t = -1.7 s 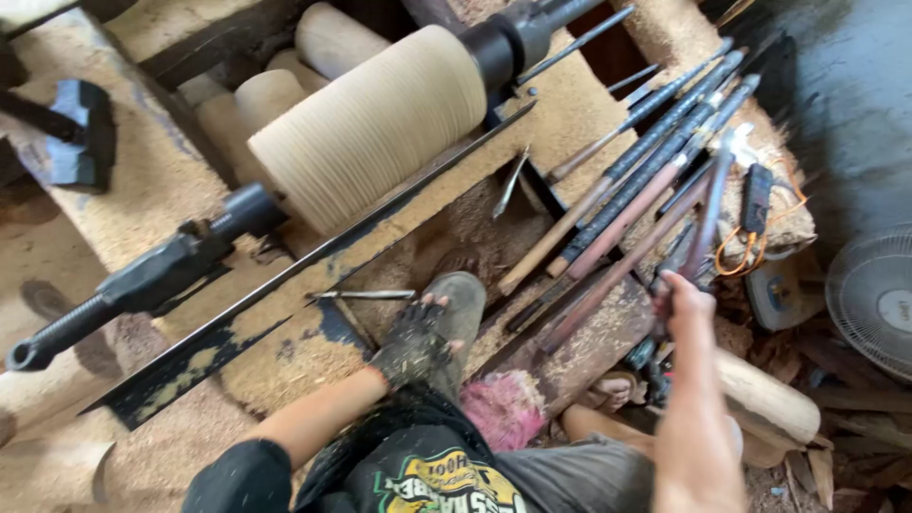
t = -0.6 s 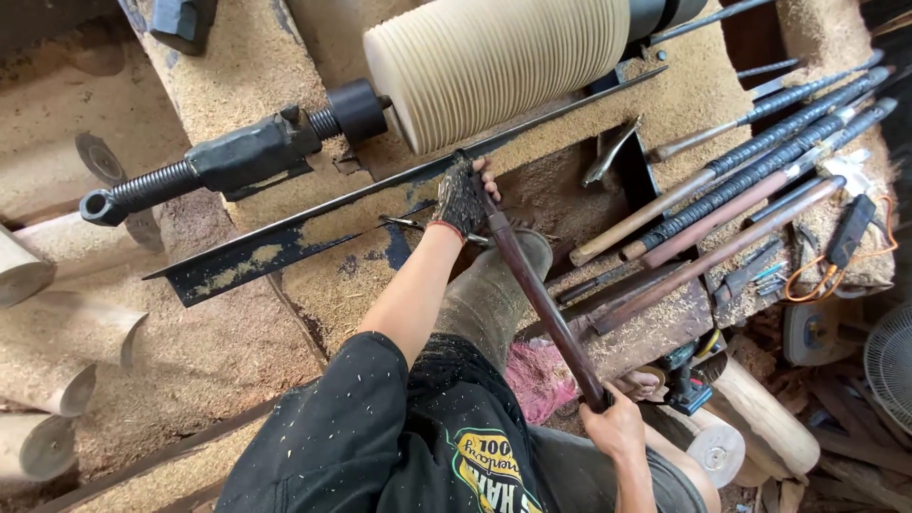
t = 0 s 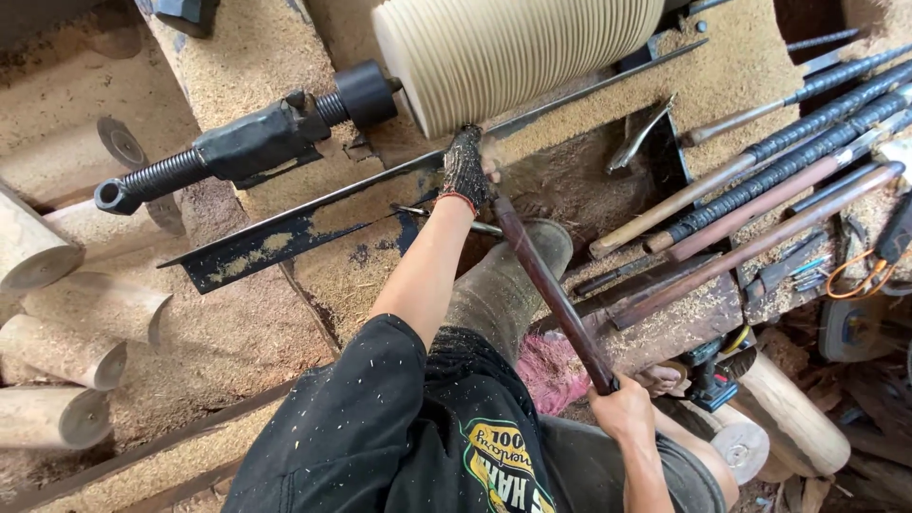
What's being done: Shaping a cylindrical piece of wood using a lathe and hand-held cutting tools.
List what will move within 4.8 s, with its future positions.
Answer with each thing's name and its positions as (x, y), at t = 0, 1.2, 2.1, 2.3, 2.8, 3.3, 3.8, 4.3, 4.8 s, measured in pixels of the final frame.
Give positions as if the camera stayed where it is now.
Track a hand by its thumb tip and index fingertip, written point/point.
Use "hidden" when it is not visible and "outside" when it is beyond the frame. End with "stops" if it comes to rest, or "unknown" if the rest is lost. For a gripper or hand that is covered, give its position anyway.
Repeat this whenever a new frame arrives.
long turning tool with dark red-brown handle: (539, 274) (521, 276) (522, 274) (522, 272) (537, 269) (543, 271) (553, 264) (559, 257) (567, 252)
left hand: (474, 132)/(482, 141) (446, 141)/(455, 145) (460, 144)/(460, 149) (451, 144)/(460, 150) (478, 129)/(485, 136) (482, 127)/(492, 134) (500, 118)/(511, 123) (500, 120)/(511, 129) (521, 112)/(526, 121)
right hand: (591, 387)/(601, 374) (587, 385)/(595, 377) (584, 382)/(594, 374) (584, 382)/(599, 370) (592, 382)/(601, 372) (594, 380)/(606, 368) (601, 377)/(612, 365) (605, 373)/(617, 360) (609, 372)/(618, 359)

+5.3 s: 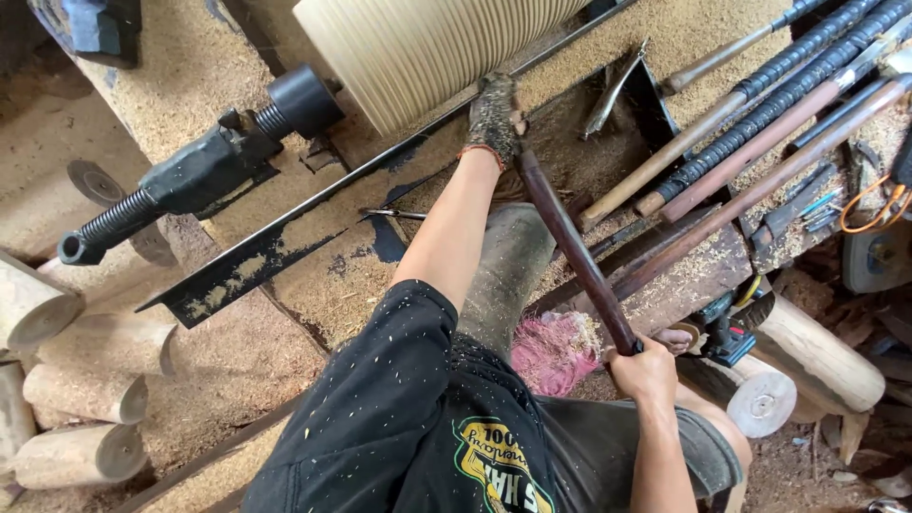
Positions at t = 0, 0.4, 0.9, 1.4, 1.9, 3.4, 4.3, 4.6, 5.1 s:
long turning tool with dark red-brown handle: (561, 229) (552, 233) (544, 237) (540, 238) (532, 243) (514, 253) (512, 255) (525, 245) (537, 242)
left hand: (503, 80)/(508, 92) (484, 85)/(494, 94) (468, 94)/(475, 105) (456, 98)/(466, 111) (445, 104)/(453, 115) (426, 130)/(431, 134) (430, 128)/(431, 134) (453, 110)/(457, 120) (468, 98)/(476, 105)
right hand: (609, 350)/(620, 335) (611, 350)/(621, 332) (610, 352)/(618, 339) (609, 353)/(617, 337) (605, 353)/(613, 338) (598, 357)/(603, 340) (592, 357)/(601, 339) (596, 355)/(607, 340) (604, 354)/(615, 339)

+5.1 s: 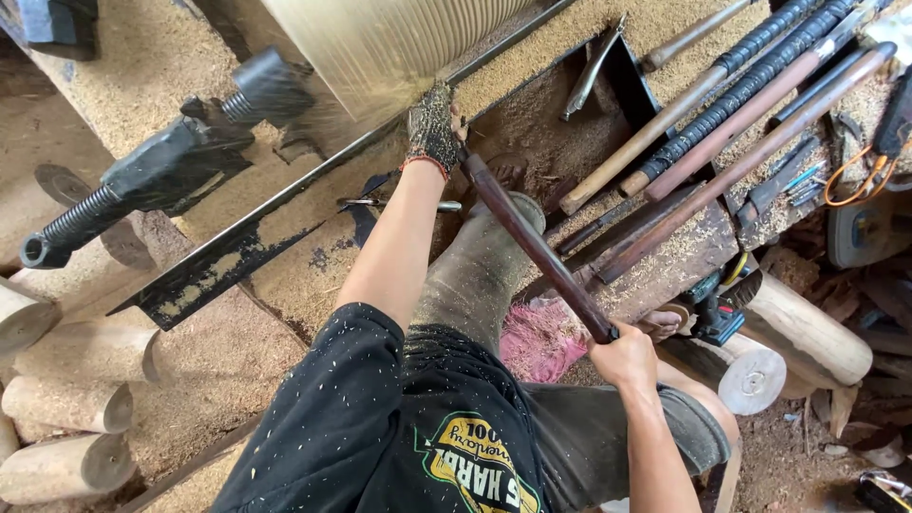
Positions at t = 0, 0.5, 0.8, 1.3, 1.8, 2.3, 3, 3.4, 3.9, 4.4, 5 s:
long turning tool with dark red-brown handle: (519, 228) (534, 212) (547, 206) (559, 200) (563, 195) (570, 190) (589, 182) (575, 184) (560, 190) (550, 196) (543, 201)
left hand: (444, 85)/(453, 92) (467, 70)/(472, 87) (484, 65)/(485, 76) (502, 56)/(504, 65) (506, 46)/(509, 64) (520, 43)/(524, 58) (534, 37)/(546, 40) (502, 44)/(518, 45) (484, 48)/(499, 49) (467, 60)/(474, 65) (457, 69)/(468, 70)
right hand: (589, 338)/(600, 322) (601, 327)/(612, 317) (608, 321)/(624, 309) (614, 314)/(629, 303) (612, 311)/(628, 302) (615, 308)/(626, 301) (639, 295)/(651, 295) (633, 296)/(644, 290) (624, 300)/(634, 292) (620, 303)/(628, 292) (618, 305)/(626, 295)

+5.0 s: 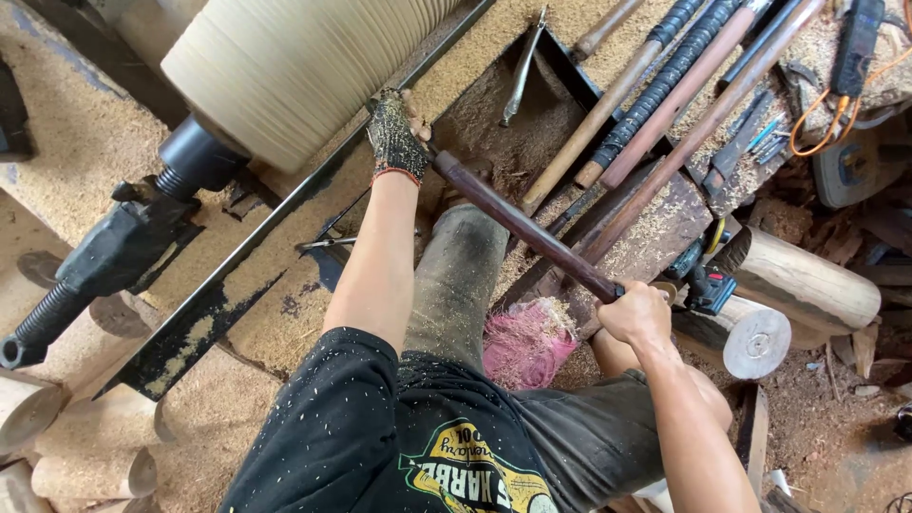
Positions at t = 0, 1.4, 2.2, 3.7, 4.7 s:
long turning tool with dark red-brown handle: (503, 209) (525, 191) (550, 164) (568, 144) (555, 163)
left hand: (391, 93)/(403, 91) (427, 63)/(439, 69) (459, 33)/(471, 38) (487, 15)/(501, 18) (469, 29)/(480, 36)
right hand: (596, 301)/(605, 288) (615, 290)/(622, 276) (631, 271)/(642, 258) (638, 258)/(650, 247) (630, 270)/(642, 257)

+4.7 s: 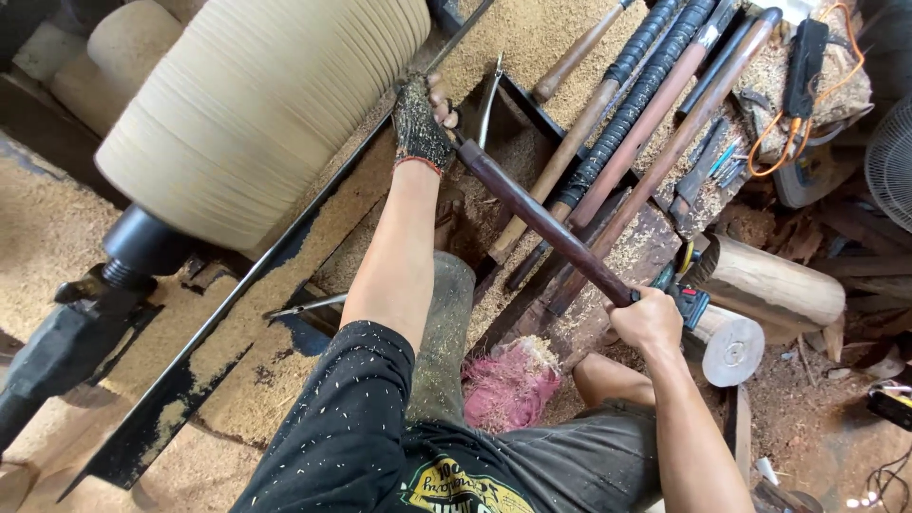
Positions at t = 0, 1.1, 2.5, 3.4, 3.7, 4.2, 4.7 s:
long turning tool with dark red-brown handle: (523, 202) (516, 207) (542, 180) (505, 243) (499, 250) (473, 265) (681, 161)
left hand: (421, 70)/(433, 77) (413, 74)/(426, 79) (453, 38)/(466, 45) (392, 116)/(403, 117) (386, 125)/(394, 129) (341, 181)/(348, 182) (307, 299)/(277, 258)
right hand: (608, 305)/(619, 289) (602, 308)/(611, 295) (604, 293)/(617, 287) (602, 339)/(605, 318) (601, 341)/(600, 314) (590, 336)/(600, 313) (626, 214)/(626, 229)

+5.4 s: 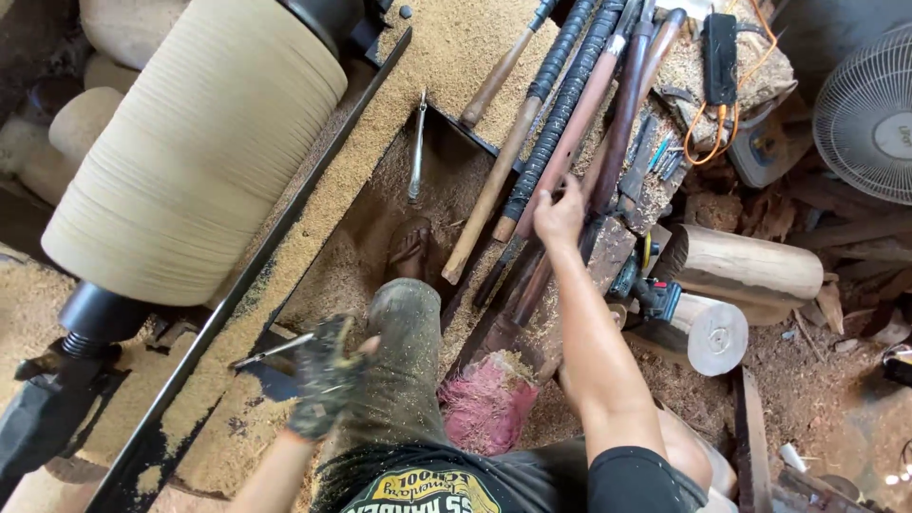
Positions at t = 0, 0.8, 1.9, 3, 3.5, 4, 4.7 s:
long turning tool with dark red-brown handle: (624, 107) (620, 116) (573, 49) stops
long turning tool with light brown handle: (590, 174) (590, 174) (620, 146) (611, 85) stops
short flat chisel with black handle: (637, 73) (637, 73) (637, 73) hidden (683, 85) (447, 264) (374, 336)
left hand: (380, 342)/(351, 318) (436, 352)/(404, 295) (439, 331)/(405, 278) (448, 335)/(420, 281) (444, 320)/(421, 281) (387, 229)/(402, 222) (334, 266)/(329, 257)
right hand: (543, 188)/(569, 171) (575, 202)/(595, 191) (626, 105)/(665, 81) (646, 87)/(648, 102) (667, 107)/(674, 110) (493, 319)/(500, 324) (454, 351)/(461, 353)

